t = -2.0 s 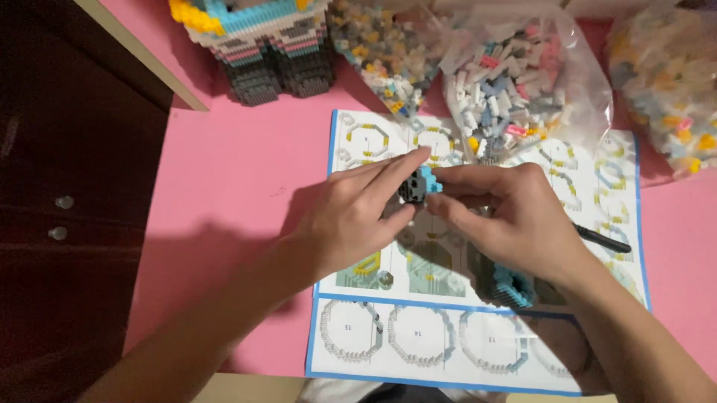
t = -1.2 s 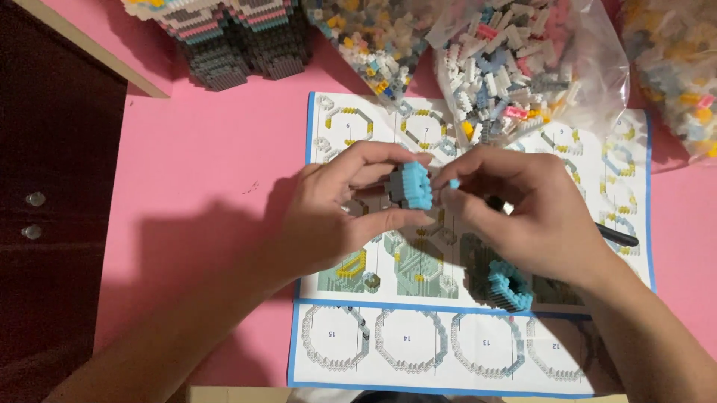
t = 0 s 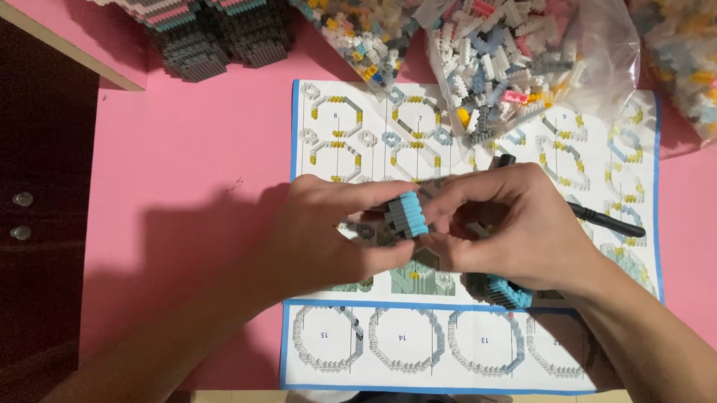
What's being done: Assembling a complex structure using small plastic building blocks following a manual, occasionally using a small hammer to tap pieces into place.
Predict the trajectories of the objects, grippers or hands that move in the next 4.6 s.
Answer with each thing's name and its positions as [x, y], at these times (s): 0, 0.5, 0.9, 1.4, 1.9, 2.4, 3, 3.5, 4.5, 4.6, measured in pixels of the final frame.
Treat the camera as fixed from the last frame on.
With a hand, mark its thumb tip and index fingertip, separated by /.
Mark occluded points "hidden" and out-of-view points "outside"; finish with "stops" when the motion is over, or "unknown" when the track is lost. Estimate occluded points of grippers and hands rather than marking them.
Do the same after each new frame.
dark gray block assembly with blue edge: [400, 216] [407, 225] [404, 226] [388, 213] [405, 208] [392, 197] [398, 223] [380, 196] hidden hidden
flat light blue block ring: [414, 214] [422, 222] [419, 223] [452, 209] [445, 204] [414, 197] [419, 234] [462, 183] [430, 211] [432, 212]
left hand: [408, 240]/[412, 198] [419, 253]/[427, 204] [414, 244]/[417, 203] [404, 240]/[402, 187] [400, 241]/[426, 175] [396, 215]/[420, 172] [398, 252]/[430, 199] [385, 192]/[403, 183] [409, 196]/[392, 177] [425, 212]/[401, 190]
right hand: [428, 246]/[421, 232] [447, 257]/[434, 246] [442, 252]/[430, 250] [462, 221]/[459, 221] [460, 223]/[454, 202] [434, 216]/[425, 196] [422, 266]/[419, 188] [446, 218]/[474, 164] [422, 238]/[442, 188] [417, 239]/[444, 187]

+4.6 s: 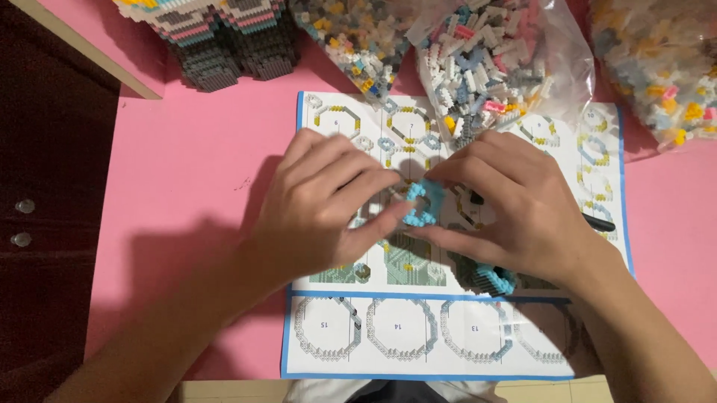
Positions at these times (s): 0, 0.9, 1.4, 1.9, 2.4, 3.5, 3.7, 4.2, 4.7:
flat light blue block ring: [422, 203] [330, 165] [359, 248] [434, 328] [438, 333] [425, 307] [420, 286] [420, 286] [419, 280]
small black hammer: [594, 223] [594, 223] [594, 223] [594, 223] [594, 223] [594, 223] [594, 223] [534, 214] [679, 271]
tall light blue and dark block tube: [493, 279] [514, 267] [518, 258] stops
left hand: [416, 202]/[395, 184] [317, 171]/[324, 162] [348, 254]/[347, 246] [429, 330]/[425, 322] [439, 328]/[435, 313] [413, 326]/[401, 298] [391, 316]/[378, 263] [422, 309]/[413, 259] [416, 304]/[421, 260]
right hand: [410, 228]/[433, 181] [504, 284]/[527, 250] [494, 277]/[526, 241] [418, 363]/[458, 295] [419, 345]/[452, 308] [422, 330]/[444, 291] [433, 309]/[434, 268] [568, 237]/[575, 220] [688, 372]/[670, 384]

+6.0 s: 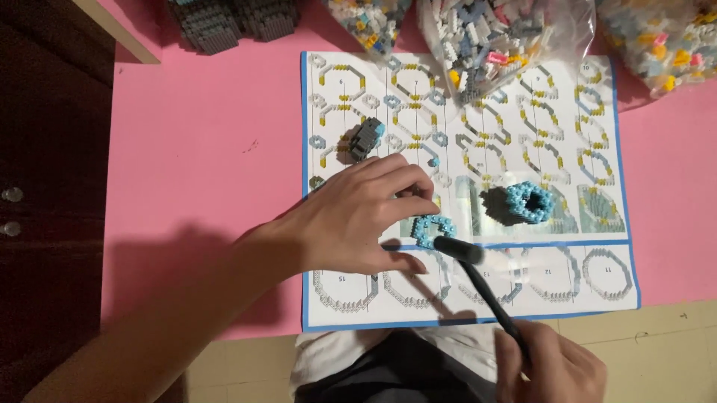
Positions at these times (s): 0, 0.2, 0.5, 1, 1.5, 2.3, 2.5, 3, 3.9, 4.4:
flat light blue block ring: [432, 231] [432, 233] [433, 235] [437, 235] [466, 250] [453, 226] stops
small black hammer: [488, 296] [485, 288] [555, 258] [621, 232] [612, 231] stops
left hand: [423, 276]/[436, 209] [423, 272]/[436, 213] [418, 262]/[432, 215] [422, 256]/[436, 220] [443, 269]/[451, 217] [432, 219]/[435, 226] [434, 217]/[437, 227] [432, 214]/[436, 222] [435, 213]/[431, 254] [434, 211]/[431, 251]
right hand: [507, 328]/[508, 336] [505, 324]/[511, 326] [571, 307]/[566, 319] [611, 254]/[651, 251] [472, 257]/[458, 273] [456, 229]/[450, 259] [457, 231]/[454, 258] [443, 238]/[440, 248] stops

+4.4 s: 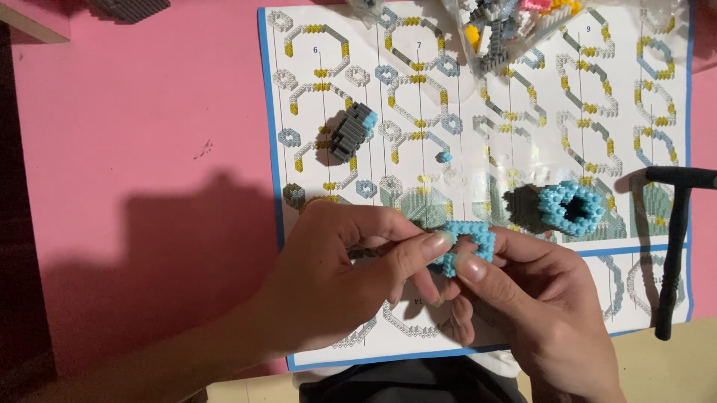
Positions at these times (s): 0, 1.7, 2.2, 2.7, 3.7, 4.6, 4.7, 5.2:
flat light blue block ring: [464, 247] [444, 240] stops
small black hammer: [677, 240] [677, 240] [666, 248] [646, 272] [505, 269] [522, 293] [529, 291] [517, 298]
left hand: [444, 241]/[441, 288] [435, 247]/[393, 265] [444, 271]/[432, 224] [443, 285]/[437, 217] [434, 266]/[421, 233] [429, 269]/[424, 212] [433, 270]/[431, 215] [436, 265]/[441, 219]
right hand: [459, 263]/[447, 275] [521, 285]/[530, 250] [648, 288]/[682, 292] [644, 327]/[616, 306] [542, 315]/[544, 321] [548, 333]/[547, 330] [551, 332]/[550, 331] [541, 336]/[534, 335]

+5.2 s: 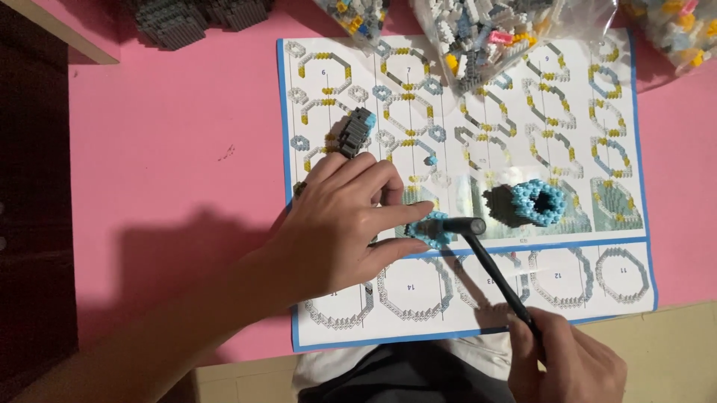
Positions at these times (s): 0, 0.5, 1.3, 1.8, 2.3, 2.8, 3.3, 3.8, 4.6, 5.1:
dark gray block assembly with blue edge: [357, 131] [357, 131] [357, 131] [357, 131] [357, 131] [357, 131] [357, 131] [379, 158] [379, 218] [276, 228]
flat light blue block ring: [431, 229] [430, 234] [430, 229] [430, 232] [427, 234] [459, 234] [483, 255] [465, 264] stops
small black hammer: [493, 272] [483, 292] [503, 265] [483, 259] [660, 192] [618, 189] stops
left hand: [426, 249]/[429, 208] [422, 264]/[427, 212] [426, 273]/[423, 204] [423, 257]/[417, 201] [422, 263]/[430, 222] [450, 238]/[445, 223] [473, 247]/[442, 222] [378, 161]/[374, 139] [380, 265]/[387, 191] [276, 256]/[262, 186]
right hand: [521, 318]/[516, 321] [507, 327]/[513, 335] [529, 309]/[516, 312] [516, 303]/[513, 305] [672, 238]/[667, 240] [569, 282]/[624, 260] [465, 273]/[497, 232] [451, 281]/[480, 239] [441, 283]/[477, 239] [440, 282]/[476, 248]

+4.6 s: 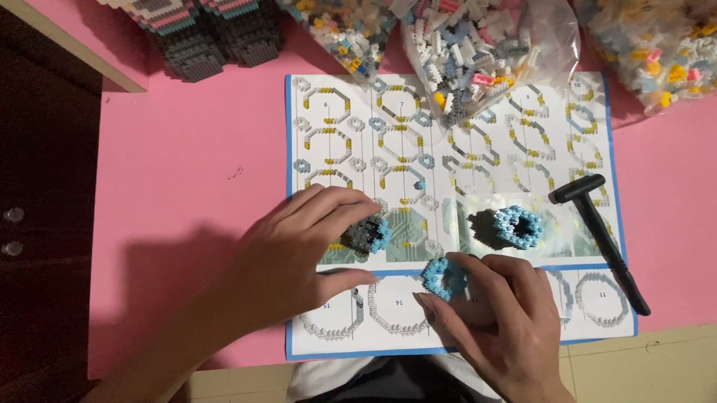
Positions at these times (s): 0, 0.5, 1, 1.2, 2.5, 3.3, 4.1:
dark gray block assembly with blue edge: [369, 234] [275, 241] [270, 194] [268, 201] [265, 211] [266, 215] [259, 218]
left hand: [368, 278]/[376, 209] [273, 266]/[263, 202] [262, 211]/[267, 108] [258, 211]/[273, 120] [255, 226]/[263, 117] [253, 237]/[272, 144] [238, 230]/[277, 144]
right hand: [425, 297]/[458, 257] [425, 297]/[458, 265] [433, 301]/[473, 262] [431, 293]/[472, 254] [410, 288]/[464, 248] stops

